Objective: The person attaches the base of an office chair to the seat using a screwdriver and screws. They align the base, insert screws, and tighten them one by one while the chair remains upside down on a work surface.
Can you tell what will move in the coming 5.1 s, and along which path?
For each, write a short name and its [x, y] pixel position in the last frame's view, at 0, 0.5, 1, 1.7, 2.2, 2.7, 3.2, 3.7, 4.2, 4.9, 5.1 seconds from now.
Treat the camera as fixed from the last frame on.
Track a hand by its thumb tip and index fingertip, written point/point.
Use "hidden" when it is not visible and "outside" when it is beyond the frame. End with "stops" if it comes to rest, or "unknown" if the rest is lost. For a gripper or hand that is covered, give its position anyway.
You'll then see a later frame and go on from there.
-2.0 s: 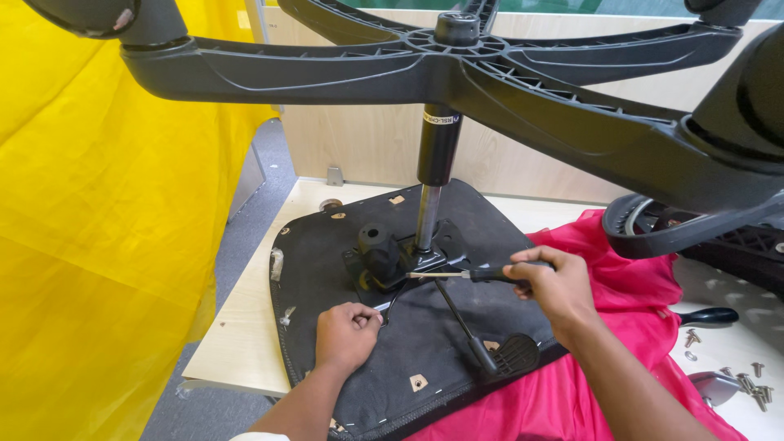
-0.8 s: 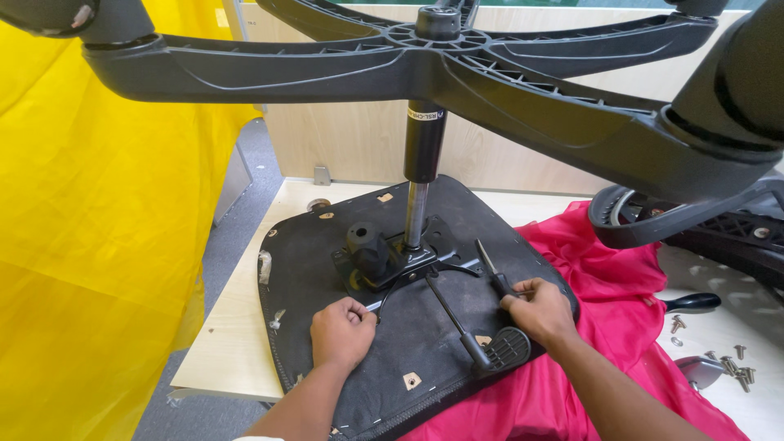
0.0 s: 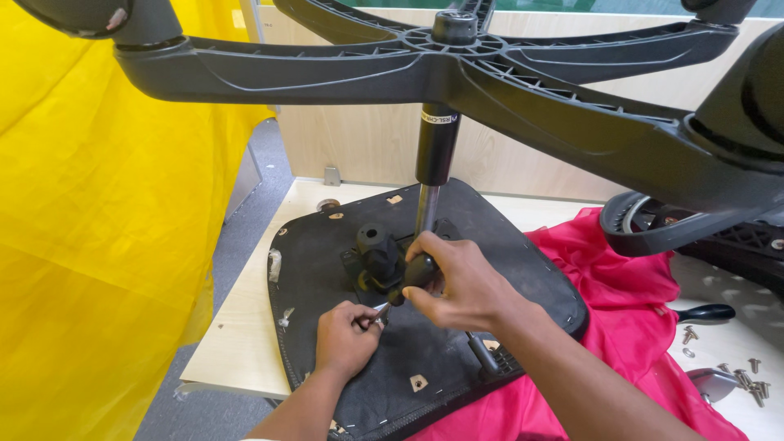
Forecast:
black-handled screwdriver: [407, 285] [392, 273] [376, 269] [363, 267] [347, 271] [362, 282] [364, 281] [345, 270] [355, 285] stops
left hand: [378, 323]/[377, 315] [380, 322]/[372, 313] [381, 321]/[369, 317] [377, 319]/[366, 319] [377, 318]/[370, 314] [378, 317]/[363, 318] [381, 321]/[367, 320] [375, 313]/[368, 302] [379, 316]/[364, 318] stops
right hand: [411, 291]/[414, 261] [389, 282]/[392, 252] [369, 277]/[381, 250] [364, 280]/[372, 256] [336, 284]/[361, 261] [342, 272]/[324, 271] [324, 232]/[359, 265] [308, 253]/[340, 287] [344, 269]/[321, 264] [364, 241]/[348, 254] [364, 240]/[349, 250]

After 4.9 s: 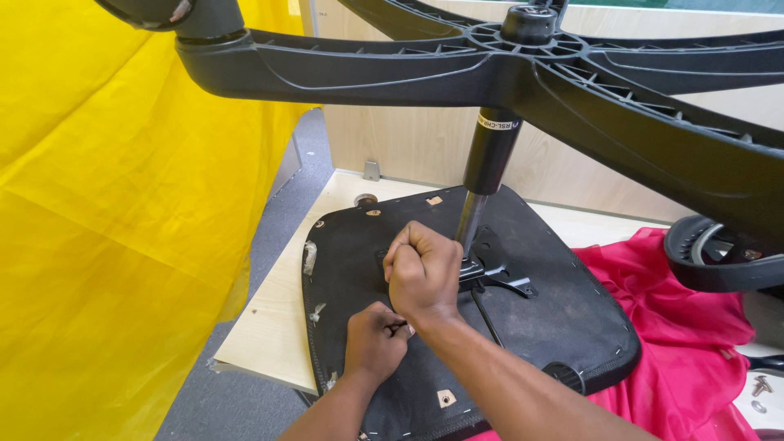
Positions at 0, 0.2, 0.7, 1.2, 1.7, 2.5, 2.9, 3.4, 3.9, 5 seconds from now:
black-handled screwdriver: [404, 294] [401, 298] [398, 299] [403, 279] [377, 277] [399, 294] [403, 286] [405, 278] [411, 287] [414, 293]
right hand: [410, 251]/[393, 264] [411, 250]/[394, 260] [368, 280]/[364, 280] [369, 241]/[390, 283] [342, 261]/[362, 292] [379, 232]/[390, 267] [394, 218]/[399, 254] [387, 254]/[409, 235] [408, 262]/[420, 259] [400, 250]/[420, 260]

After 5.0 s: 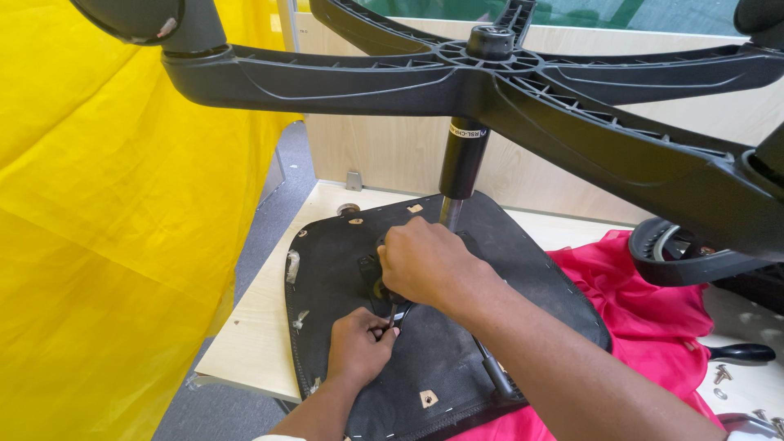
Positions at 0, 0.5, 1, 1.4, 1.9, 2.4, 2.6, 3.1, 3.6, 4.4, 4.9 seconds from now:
black-handled screwdriver: [394, 294] [393, 296] [393, 297] [393, 294] [391, 294] [390, 295] [388, 287] [394, 295] [422, 281] [551, 298] [534, 302]
right hand: [381, 253]/[400, 263] [382, 258]/[406, 269] [385, 261]/[399, 263] [383, 257]/[404, 263] [391, 273]/[406, 272] [373, 258]/[400, 263] [383, 263]/[400, 253] [383, 262]/[410, 262] [422, 256]/[442, 262] [577, 314]/[570, 316] [527, 329]/[558, 321]

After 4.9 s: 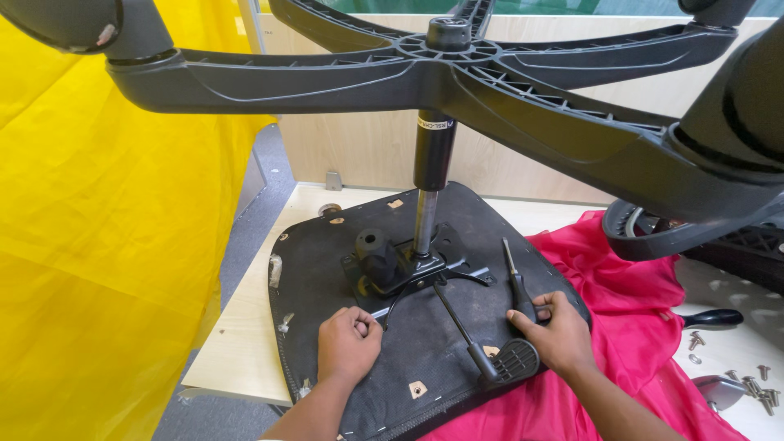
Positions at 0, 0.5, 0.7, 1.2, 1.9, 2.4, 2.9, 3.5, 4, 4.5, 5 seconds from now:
small metal screw: hidden hidden hidden hidden hidden hidden hidden [734, 338] [737, 348] [741, 357] [720, 331]
left hand: [374, 326]/[370, 327] [382, 325]/[371, 334] [394, 314]/[383, 330] [507, 313]/[488, 322] [614, 350]/[603, 344] [653, 347]/[642, 345] [677, 361]/[664, 358] [642, 338]/[635, 339] [633, 326]/[632, 334] stops
right hand: [511, 315]/[542, 305] [508, 317]/[540, 301] [514, 313]/[539, 302] [536, 322]/[546, 317] [591, 339]/[585, 334] [631, 333]/[624, 328] [676, 345]/[674, 338] [752, 348]/[744, 341] [755, 370]/[763, 360] [740, 358]/[743, 353] [731, 334]/[719, 326]

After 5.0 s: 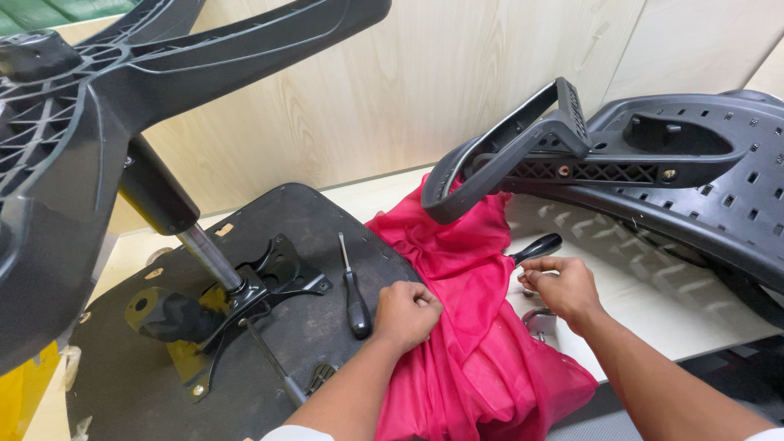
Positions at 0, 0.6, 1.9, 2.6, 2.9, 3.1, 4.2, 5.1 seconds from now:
black office chair seat with wheeled base: [196, 240] [196, 240] [196, 240] [196, 240] [205, 243] [206, 243] [222, 235] [210, 239]
small metal screw: [522, 272] [470, 264] [244, 323] [121, 390] [123, 397] [123, 396] [87, 381] [85, 381]
left hand: [433, 303]/[434, 309] [433, 314]/[426, 308] [219, 337]/[222, 346] [118, 387]/[127, 401] [121, 398]/[130, 404] [119, 398]/[124, 403] [85, 387]/[86, 386] [83, 385]/[81, 383]
right hand: [528, 273]/[521, 267] [467, 271]/[470, 261] [268, 316]/[272, 302] [168, 339]/[206, 261] [159, 342]/[190, 273] [158, 339]/[188, 275] [163, 267]/[184, 275] [157, 347]/[180, 299]

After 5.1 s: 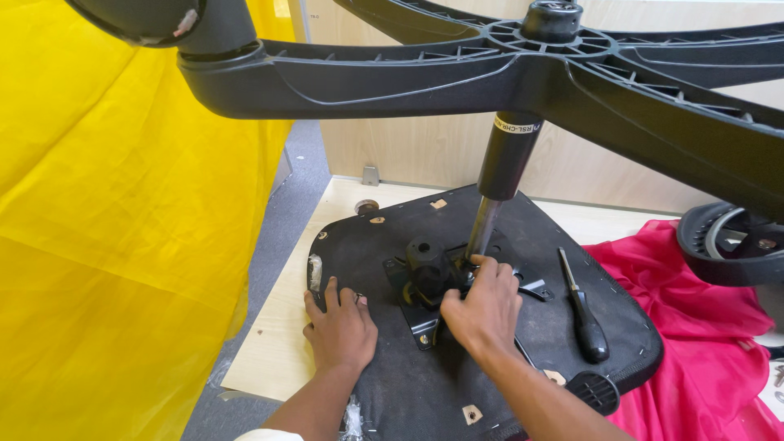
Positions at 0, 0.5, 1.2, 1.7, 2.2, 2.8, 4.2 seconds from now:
small metal screw: [360, 298] [347, 292] [343, 285] [346, 304] [355, 334] [354, 331] hidden
left hand: [363, 301]/[353, 298] [351, 293]/[345, 298] [348, 291]/[344, 292] [349, 313]/[341, 311] [359, 344]/[347, 344] [359, 334]/[355, 339] [345, 330]/[334, 330]
right hand: [454, 293]/[477, 259] [428, 365]/[443, 332] [419, 383]/[467, 339] [443, 402]/[479, 347] [483, 424]/[501, 354] [500, 423]/[512, 352] [538, 419]/[536, 354]

